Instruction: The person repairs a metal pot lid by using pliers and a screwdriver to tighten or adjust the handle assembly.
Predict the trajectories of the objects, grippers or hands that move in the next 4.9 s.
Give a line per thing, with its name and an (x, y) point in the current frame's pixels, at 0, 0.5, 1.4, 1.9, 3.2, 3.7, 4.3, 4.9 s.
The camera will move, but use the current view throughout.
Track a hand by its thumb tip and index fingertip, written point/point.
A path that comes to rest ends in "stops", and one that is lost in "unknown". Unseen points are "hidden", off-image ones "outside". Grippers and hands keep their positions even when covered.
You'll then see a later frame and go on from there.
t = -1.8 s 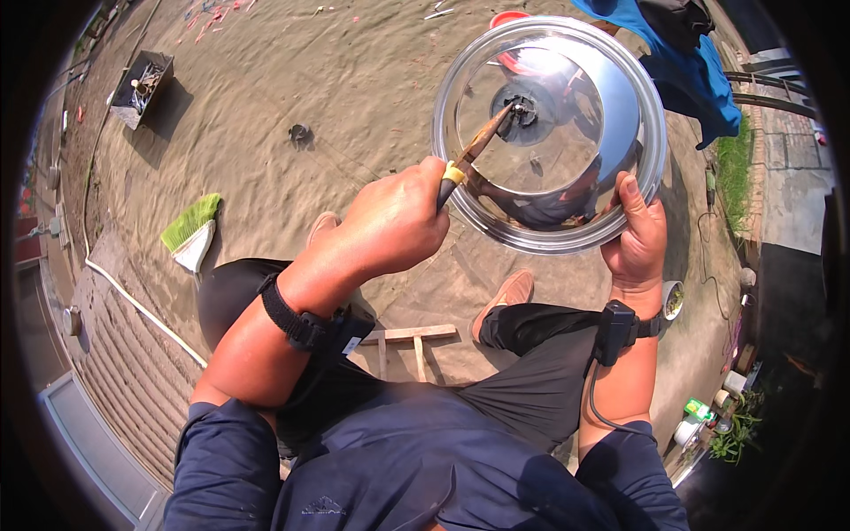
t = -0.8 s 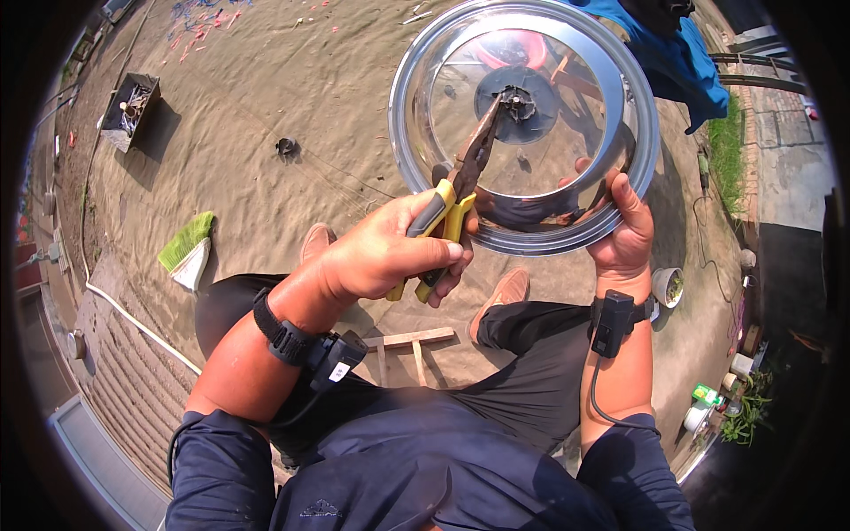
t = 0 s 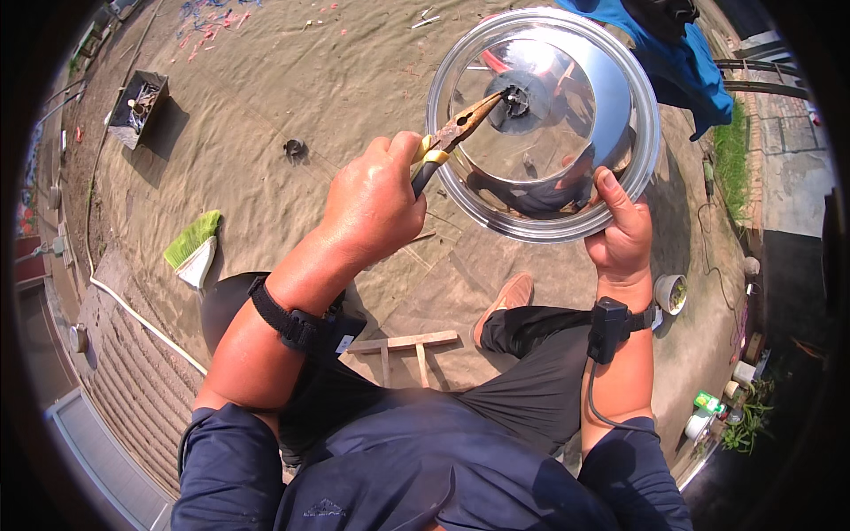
steel and glass pot lid: (539, 122) (540, 160) (538, 150) (543, 147) (532, 148) (528, 153) (536, 156) (531, 163)
yellow-handled needle-nose pliers: (445, 138) (344, 45) (459, 228) (445, 213) (430, 148) (425, 147) (416, 152) (414, 162)
left hand: (410, 184)/(416, 152) (312, 99)/(332, 57) (424, 283)/(446, 254) (415, 258)/(432, 212) (376, 170)/(397, 126) (374, 167)/(392, 126) (368, 165)/(381, 132) (364, 165)/(377, 148)
right hand: (610, 171)/(588, 151) (597, 194)/(584, 173) (646, 210)/(620, 190) (637, 207)/(618, 178) (638, 184)/(613, 162) (621, 183)/(593, 163) (589, 198)/(576, 163) (574, 191)/(558, 170)

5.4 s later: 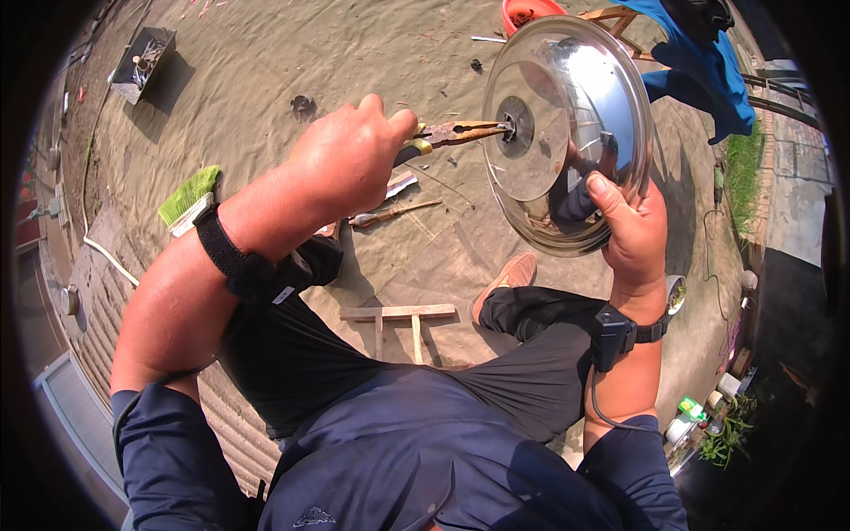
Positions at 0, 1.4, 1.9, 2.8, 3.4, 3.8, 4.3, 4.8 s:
steel and glass pot lid: (563, 134) (518, 78) (506, 67) (555, 84) (565, 87) (607, 100) (575, 181) (590, 190)
yellow-handled needle-nose pliers: (434, 137) (435, 155) (460, 181) (526, 192) (538, 182) (599, 176) (579, 201) (593, 215)
brown-handled screwdriver: (394, 212) (394, 212) (394, 212) (394, 212) (394, 212) (394, 212) (394, 212) (455, 132)
left hand: (374, 153)/(392, 133) (425, 212)/(433, 193) (455, 246)/(462, 222) (533, 262)/(522, 233) (536, 259)/(511, 227) (426, 259)/(426, 247) (361, 231)/(359, 226) (364, 226)/(364, 221)
right hand: (598, 176)/(588, 138) (575, 204)/(566, 183) (592, 170)/(605, 140) (503, 213)/(491, 208) (503, 198)/(500, 201) (576, 184)/(574, 193) (572, 230)/(569, 225) (588, 231)/(584, 222)

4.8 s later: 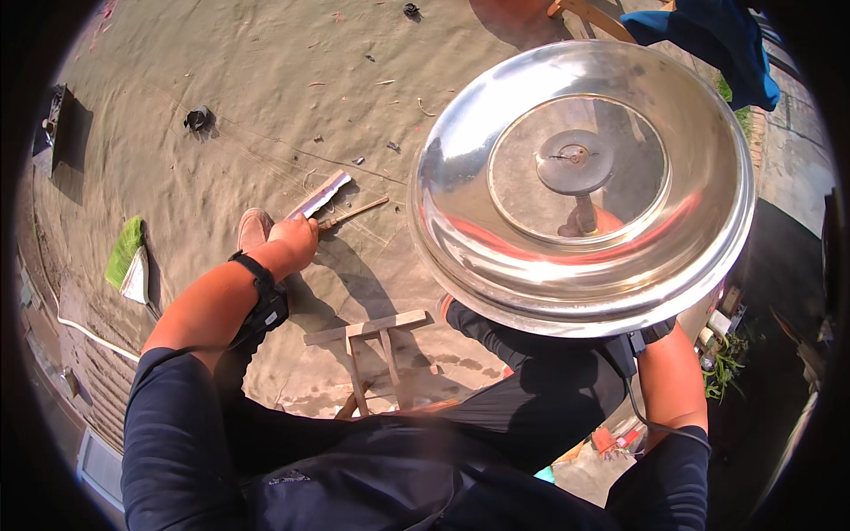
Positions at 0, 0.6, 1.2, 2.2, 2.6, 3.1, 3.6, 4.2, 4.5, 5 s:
steel and glass pot lid: (582, 183) (572, 203) (555, 216) (544, 223) (541, 226) (513, 246) (416, 279) (522, 137) stops
yellow-handled needle-nose pliers: (586, 218) (579, 225) (584, 282) (567, 280) (565, 283) (542, 293) (539, 276) (583, 191) (541, 174) (469, 168)
brown-handled screwdriver: (351, 215) (357, 202) (345, 416) (346, 396) (348, 396) (340, 415) (318, 506) outside (427, 486) (248, 130)
left hand: (306, 240)/(305, 231) (305, 239)/(299, 224) (269, 364)/(256, 336) (272, 371)/(259, 342) (271, 370)/(259, 340) (270, 383)/(256, 351) (315, 379)/(303, 350) (279, 297)/(266, 287) (245, 259)/(246, 264) (176, 218)/(195, 218)
right hand: (578, 240)/(573, 226) (559, 226)/(564, 219) (570, 289)/(580, 273) (559, 285)/(559, 262) (551, 294)/(555, 278) (544, 307)/(542, 288) (543, 289)/(543, 276) (567, 214)/(572, 203) (537, 190)/(545, 179) (461, 185)/(484, 169)

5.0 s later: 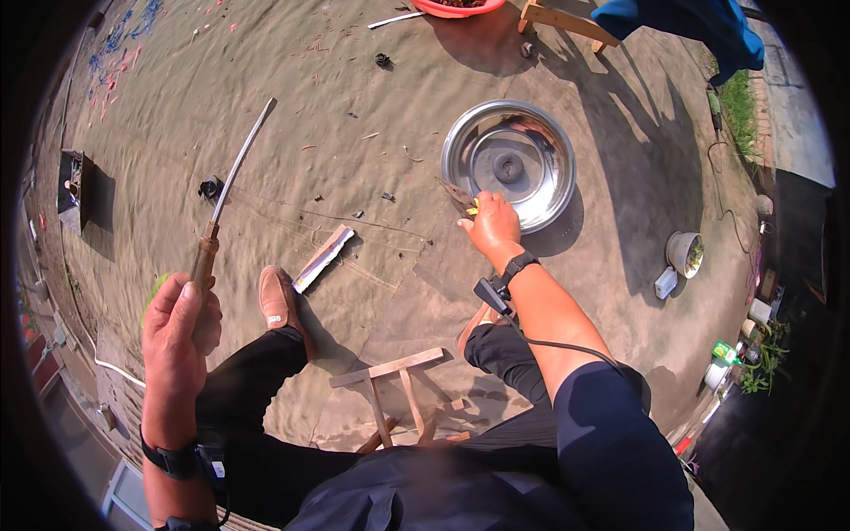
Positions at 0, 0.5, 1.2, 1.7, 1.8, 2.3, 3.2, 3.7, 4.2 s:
steel and glass pot lid: (507, 166) (507, 165) (396, 328) (292, 333) (288, 323) (307, 330) (330, 340) (335, 351) (337, 351)
yellow-handled needle-nose pliers: (467, 204) (468, 210) (571, 229) (680, 318) (584, 403) (460, 445) (397, 443) (414, 439) (520, 405)
brown-handled screwdriver: (214, 226) (206, 213) (214, 170) (131, 229) (132, 220) (145, 231) (154, 236) stops
left hand: (189, 283)/(205, 282) (182, 274)/(202, 268) (254, 283)/(241, 216) (175, 266)/(179, 263) (179, 259)/(183, 257) (191, 260)/(200, 273) (210, 276)/(219, 279) (213, 280)/(225, 288) (211, 275)/(224, 285)
right hand: (462, 223)/(482, 203) (474, 222)/(481, 205) (560, 295)/(527, 267) (646, 329)/(615, 282) (560, 424)/(524, 389) (448, 486)/(434, 448) (397, 503)/(363, 447) (418, 500)/(383, 447) (484, 442)/(490, 406)

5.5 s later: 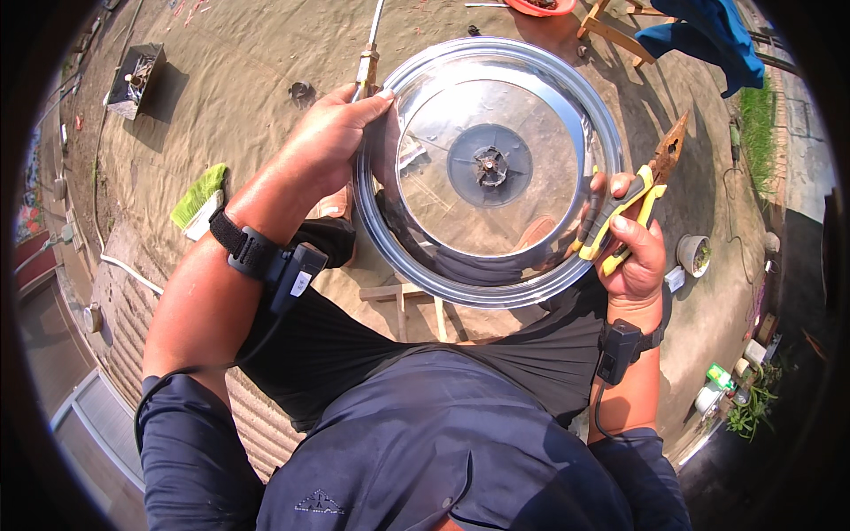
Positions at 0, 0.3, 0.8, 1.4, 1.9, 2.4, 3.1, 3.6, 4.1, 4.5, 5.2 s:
steel and glass pot lid: (487, 171) (493, 174) (567, 156) (568, 138) (574, 140) (516, 90) (567, 109) (586, 94) (588, 88) (591, 85) (587, 91)
yellow-handled needle-nose pliers: (648, 182) (652, 183) (692, 174) (671, 133) (660, 125) (529, 132) (388, 63) (445, 114) (464, 107) (464, 102) (482, 117)
brown-handled screwdriver: (369, 58) (379, 59) (404, 159) (404, 153) (425, 199) (428, 195) (437, 184) stops
left hand: (388, 92)/(392, 98) (391, 96)/(397, 104) (394, 183)/(385, 194) (389, 179)/(372, 181) (407, 216)/(392, 202) (555, 161)/(520, 147) (422, 85)/(414, 69) (431, 158)/(440, 138) (424, 132)/(437, 107) (424, 123)/(427, 108) (455, 147)/(442, 136)
right hand: (619, 225)/(615, 186) (624, 222)/(621, 185) (666, 197)/(664, 166) (646, 148)/(640, 128) (629, 144)/(626, 128) (530, 172)/(532, 141) (623, 116)/(644, 77) (675, 123)/(631, 78) (676, 131)/(634, 75) (659, 134)/(627, 77) (682, 131)/(639, 83)

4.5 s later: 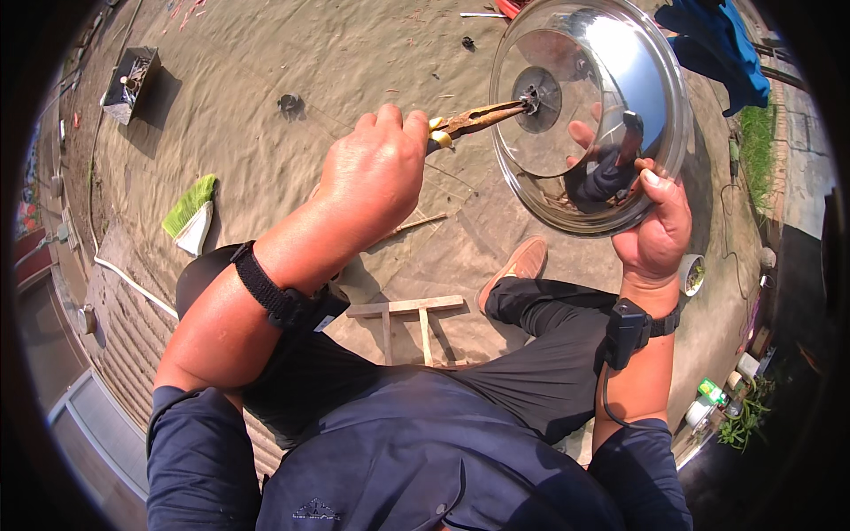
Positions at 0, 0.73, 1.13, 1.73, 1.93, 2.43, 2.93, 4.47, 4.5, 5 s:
steel and glass pot lid: (584, 114) (580, 118) (566, 122) (580, 115) (597, 110) (598, 108) (578, 108) (587, 122) (584, 123) (569, 131)
yellow-handled needle-nose pliers: (448, 129) (465, 145) (471, 151) (465, 156) (470, 168) (470, 176) (460, 182) (474, 194) (475, 192) (447, 152)
left hand: (405, 151)/(409, 135) (436, 179)/(423, 166) (453, 192)/(444, 178) (451, 206)/(450, 194) (446, 214)/(441, 205) (455, 220)/(444, 220) (448, 219)/(446, 216) (480, 229)/(458, 246) (481, 228)/(459, 245) (427, 190)/(427, 174)
right hand: (656, 172)/(625, 105) (682, 166)/(638, 109) (686, 168)/(644, 115) (692, 172)/(652, 114) (680, 180)/(648, 115) (652, 194)/(648, 115) (615, 215)/(621, 153) (665, 184)/(645, 152) (667, 182)/(641, 142) (682, 178)/(638, 126)

